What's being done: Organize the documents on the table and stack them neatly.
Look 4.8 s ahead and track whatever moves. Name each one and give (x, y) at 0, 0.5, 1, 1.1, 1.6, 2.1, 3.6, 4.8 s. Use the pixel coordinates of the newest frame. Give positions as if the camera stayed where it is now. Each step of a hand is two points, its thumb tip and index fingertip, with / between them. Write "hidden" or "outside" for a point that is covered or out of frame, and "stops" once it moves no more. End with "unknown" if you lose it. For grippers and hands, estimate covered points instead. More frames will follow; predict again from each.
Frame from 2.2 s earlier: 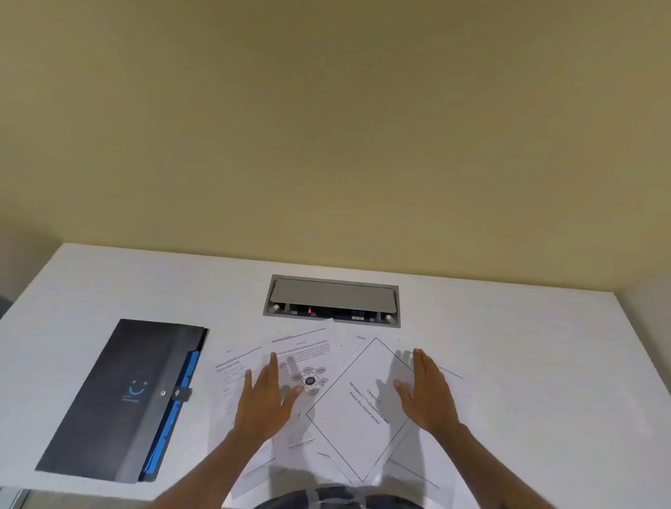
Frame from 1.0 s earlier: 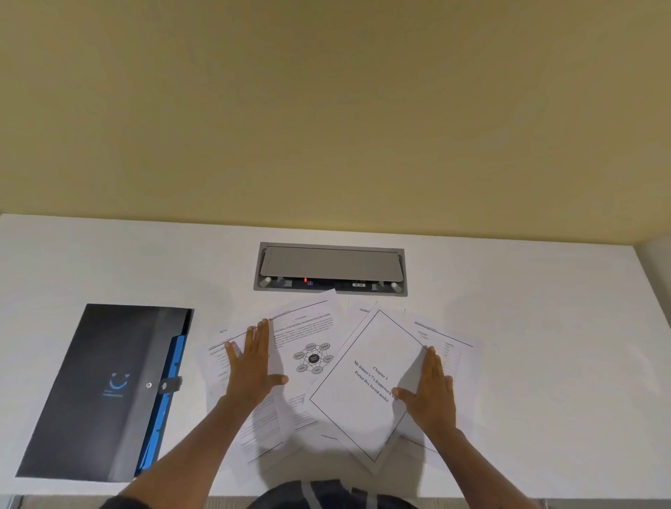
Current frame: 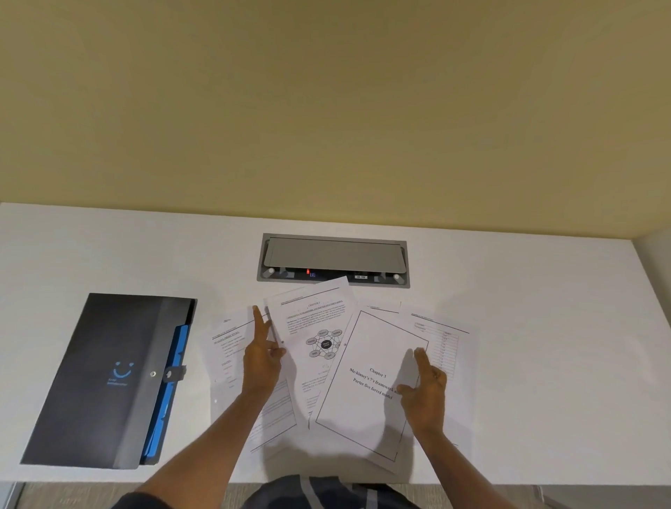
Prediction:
paper stack with chapter title page: (370, 381) (345, 381) (338, 376) (341, 371) (336, 357) (336, 362) (347, 398) (321, 386)
sheet with circular diagram: (323, 347) (312, 323) hidden hidden hidden hidden hidden hidden
sheet with printed table: (442, 380) (442, 380) (442, 380) (442, 380) (428, 377) (423, 379) hidden hidden
sheet with dark illustrations: hidden hidden (397, 345) (397, 345) (397, 345) (397, 345) (397, 345) (410, 366)
left hand: (285, 349)/(256, 309) (301, 354)/(296, 326) (304, 351)/(300, 342) (304, 352)/(299, 344) (305, 354)/(302, 357) (303, 363)/(300, 360) (311, 403)/(302, 414) (284, 401)/(282, 386)
right hand: (403, 394)/(417, 353) (383, 371)/(408, 344) (376, 355)/(381, 337) (378, 345)/(382, 328) (414, 333)/(423, 315) (442, 371)/(475, 327) (381, 362)/(366, 360) (428, 344)/(427, 337)

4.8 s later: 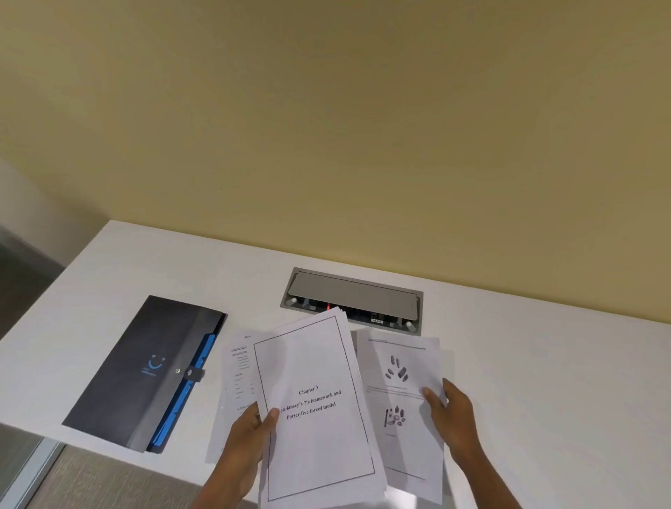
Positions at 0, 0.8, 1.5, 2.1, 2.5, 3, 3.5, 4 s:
paper stack with chapter title page: (313, 409) (292, 431) (247, 428) (246, 415) (254, 417) (241, 435) (198, 465) (184, 452)
sheet with text paragraphs: (329, 347) (329, 347) (310, 376) (364, 366) (281, 405) hidden hidden hidden
left hand: (276, 413)/(278, 401) (252, 446)/(252, 436) (205, 456)/(204, 446) (204, 434)/(207, 422) (210, 433)/(216, 423) (206, 460)/(206, 447) (164, 498)/(157, 478) (143, 484)/(136, 471)
right hand: (425, 391)/(425, 384) (336, 380)/(331, 396) (340, 398)/(367, 357) (430, 348)/(426, 353) (350, 359)/(343, 347) (274, 387)/(267, 394) (269, 373)/(300, 316) (272, 381)/(295, 326)

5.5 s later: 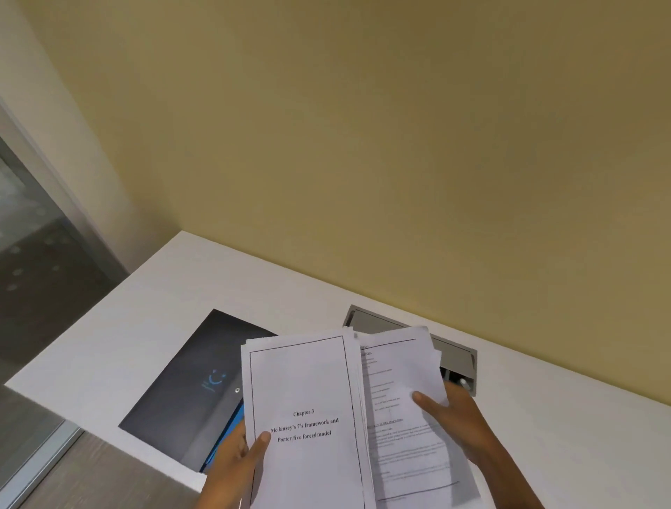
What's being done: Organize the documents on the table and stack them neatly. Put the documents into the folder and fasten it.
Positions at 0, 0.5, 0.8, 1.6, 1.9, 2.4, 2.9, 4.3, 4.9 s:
paper stack with chapter title page: (305, 426) (373, 436) (390, 453) (401, 461) (405, 438) (433, 401) (422, 415) (401, 466) (408, 458)
printed resume sheets: (407, 420) (452, 461) hidden hidden hidden hidden hidden hidden hidden
left hand: (267, 441)/(265, 421) (332, 428)/(326, 414) (346, 442)/(352, 434) (362, 472)/(359, 455) (368, 450)/(371, 426) (389, 405)/(395, 375) (386, 409)/(378, 386) (234, 432)/(215, 400) (222, 416)/(226, 378)
right hand: (414, 392)/(416, 379) (426, 408)/(420, 397) (447, 417)/(427, 415) (443, 444)/(434, 445) (443, 453)/(438, 434) (461, 421)/(469, 399) (449, 426)/(457, 412) (427, 479)/(427, 471) (436, 470)/(437, 461)

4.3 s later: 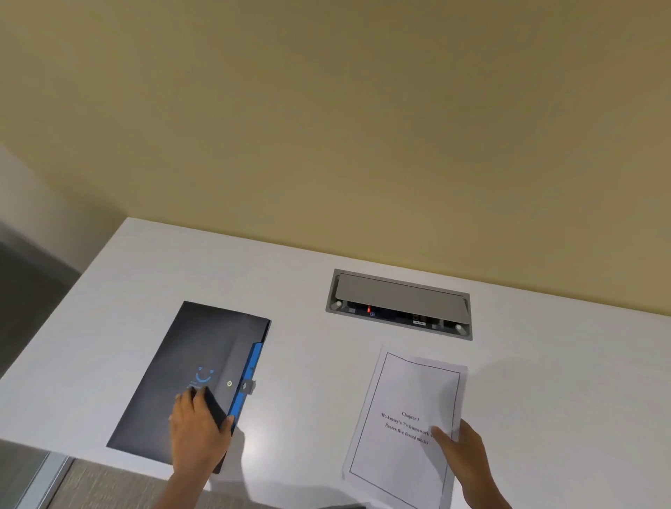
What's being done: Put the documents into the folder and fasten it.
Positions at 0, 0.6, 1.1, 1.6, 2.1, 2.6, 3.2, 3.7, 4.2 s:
black and blue smiley folder: (193, 382) (198, 383) (297, 398) (357, 406) (375, 414) (382, 416) (379, 413) (364, 419) (356, 413)
paper stack with chapter title page: (408, 425) (413, 418) (434, 380) (407, 409) (383, 406) (371, 403) (375, 409) hidden hidden
left hand: (233, 427)/(205, 399) (216, 415)/(211, 376) (286, 404)/(279, 375) (357, 411)/(346, 382) (359, 413)/(346, 386) (364, 421)/(356, 391) (369, 422)/(359, 394) (401, 433)/(386, 408) (376, 441)/(359, 399)
right hand: (435, 432)/(433, 425) (443, 425)/(442, 417) (469, 383)/(474, 374) (425, 392)/(430, 371) (390, 384)/(397, 363) (366, 391)/(376, 374) (381, 397)/(381, 395) (428, 401)/(430, 389) (430, 426)/(424, 416)

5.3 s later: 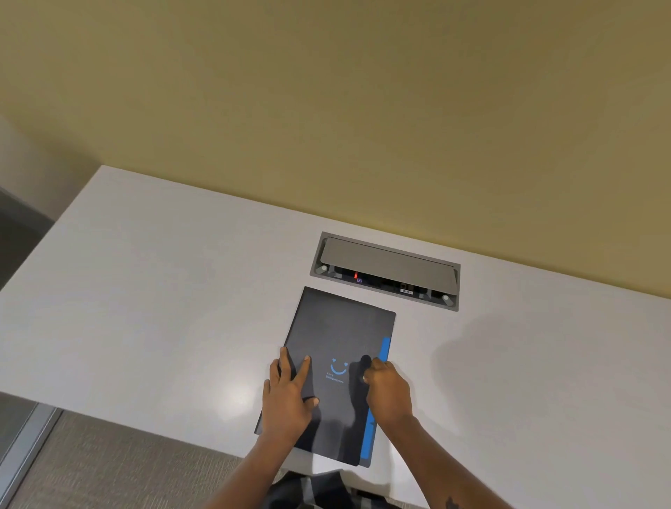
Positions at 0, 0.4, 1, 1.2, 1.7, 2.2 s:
black and blue smiley folder: (329, 374) (329, 374) (311, 371) (275, 363) (239, 294) (254, 261)
left hand: (316, 396)/(305, 355) (307, 386)/(286, 349) (246, 389)/(259, 360) (210, 384)/(223, 357) (184, 310)/(196, 290) (208, 260)/(207, 245)
right hand: (367, 376)/(371, 369) (368, 374)/(372, 371) (369, 384)/(361, 381) (334, 369)/(326, 365) (278, 300)/(282, 289) (279, 280)/(290, 266)

